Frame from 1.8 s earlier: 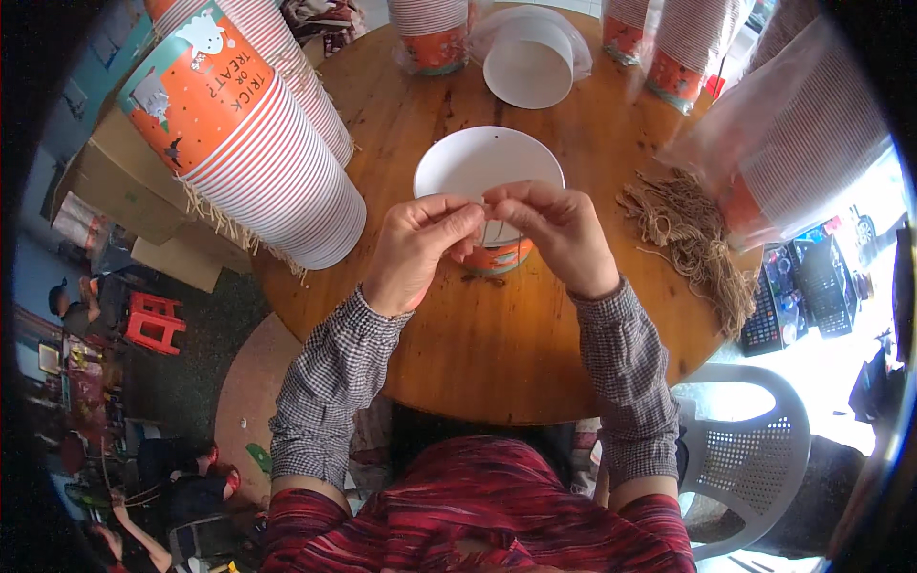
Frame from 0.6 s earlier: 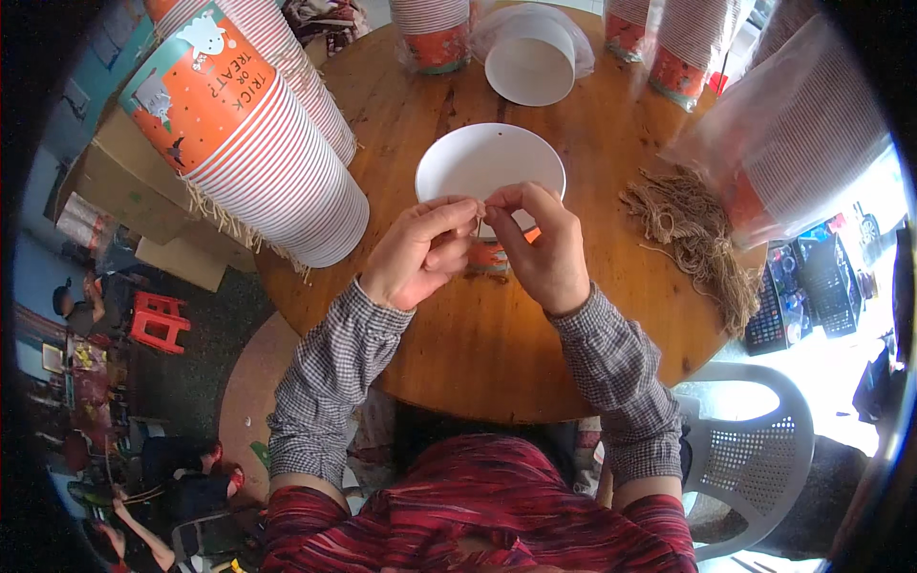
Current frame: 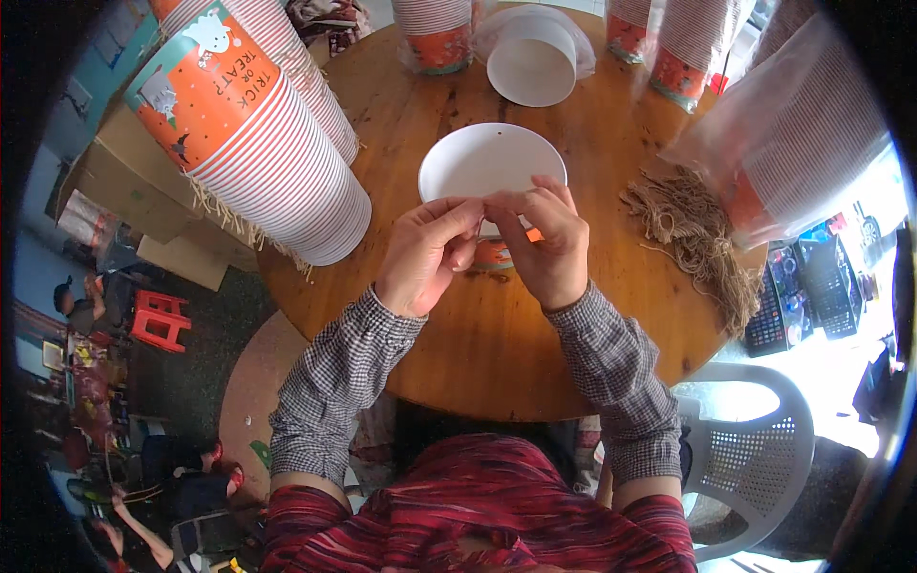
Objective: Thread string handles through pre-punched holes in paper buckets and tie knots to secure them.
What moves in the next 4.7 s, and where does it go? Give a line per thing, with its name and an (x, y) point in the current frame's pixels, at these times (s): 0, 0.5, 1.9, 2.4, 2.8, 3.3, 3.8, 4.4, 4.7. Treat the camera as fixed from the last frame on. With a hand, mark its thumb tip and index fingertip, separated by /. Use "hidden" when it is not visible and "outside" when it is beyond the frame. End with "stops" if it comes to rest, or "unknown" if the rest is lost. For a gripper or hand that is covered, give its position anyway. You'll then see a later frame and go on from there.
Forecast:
orange Halloween paper bucket: (493, 182) (490, 182) (481, 183) (471, 176) (460, 170) stops
knotted twine string: (481, 215) (485, 211) (481, 222) (491, 211) (499, 202) stops
thin twine string: hidden hidden (508, 203) (556, 270) (556, 270) (523, 235) (526, 227) hidden hidden
left hand: (470, 203)/(485, 209) (476, 209)/(482, 216) (475, 227)/(472, 224) (500, 243)/(510, 230) (566, 255)/(550, 227) (554, 278)/(555, 269) (551, 288)/(559, 276) (519, 224)/(511, 246) (524, 228)/(513, 225)
right hand: (500, 212)/(497, 200) (504, 209)/(505, 202) (544, 169)/(551, 141) (630, 157)/(629, 144) (575, 199)/(568, 196) (581, 202)/(578, 202) (547, 237)/(541, 243) (534, 250)/(530, 250) (545, 239)/(544, 233)

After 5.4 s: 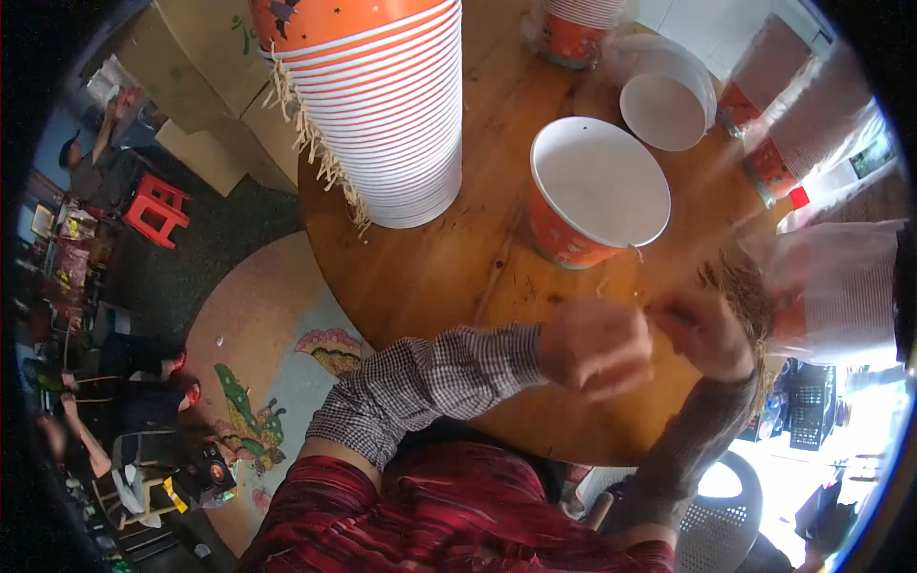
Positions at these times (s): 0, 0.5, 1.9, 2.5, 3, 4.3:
orange Halloween paper bucket: (596, 192) (596, 192) (592, 182) (592, 186) (578, 176) (604, 198)
knotted twine string: (636, 252) hidden (551, 131) (567, 134) (548, 132) (592, 140)
thin twine string: hidden hidden (676, 247) (676, 238) (670, 268) (662, 256)
left hand: (647, 373)/(637, 354) (647, 347)/(666, 327) (612, 238)/(612, 228) (594, 224)/(589, 215) (552, 183)/(548, 181) (587, 232)/(579, 228)
right hand: (660, 317)/(660, 317) (602, 97)/(601, 101) (661, 260)/(652, 260) (630, 263)/(623, 261) (630, 269)/(624, 264) (625, 263)/(619, 261)

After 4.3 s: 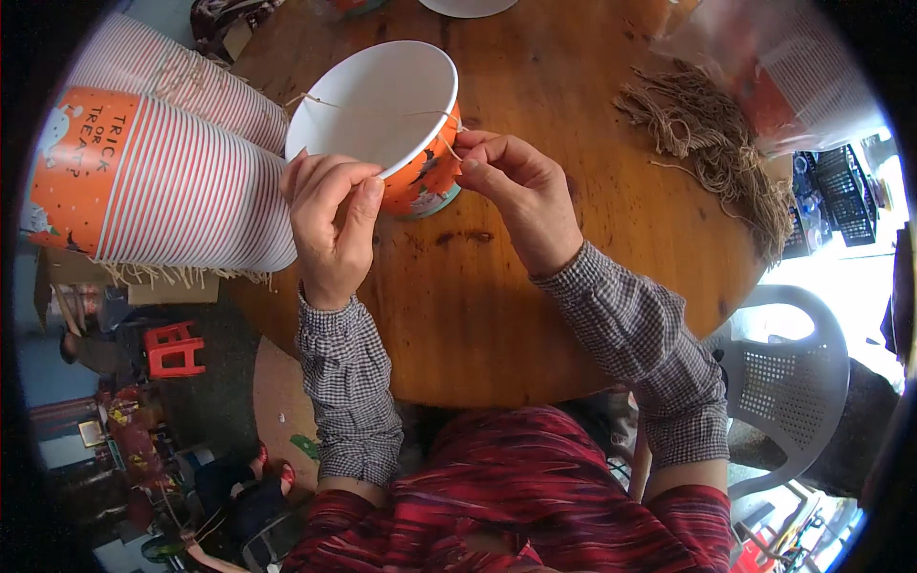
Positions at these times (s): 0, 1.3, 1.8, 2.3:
thin twine string: (450, 140) (483, 209) (467, 228) (458, 220)
left hand: (379, 175)/(378, 174) (393, 216)/(420, 238) (458, 205)/(443, 234) (451, 202)/(434, 221)
right hand: (471, 165)/(465, 166) (508, 205)/(504, 207) (497, 225)/(493, 227) (471, 229)/(471, 224)

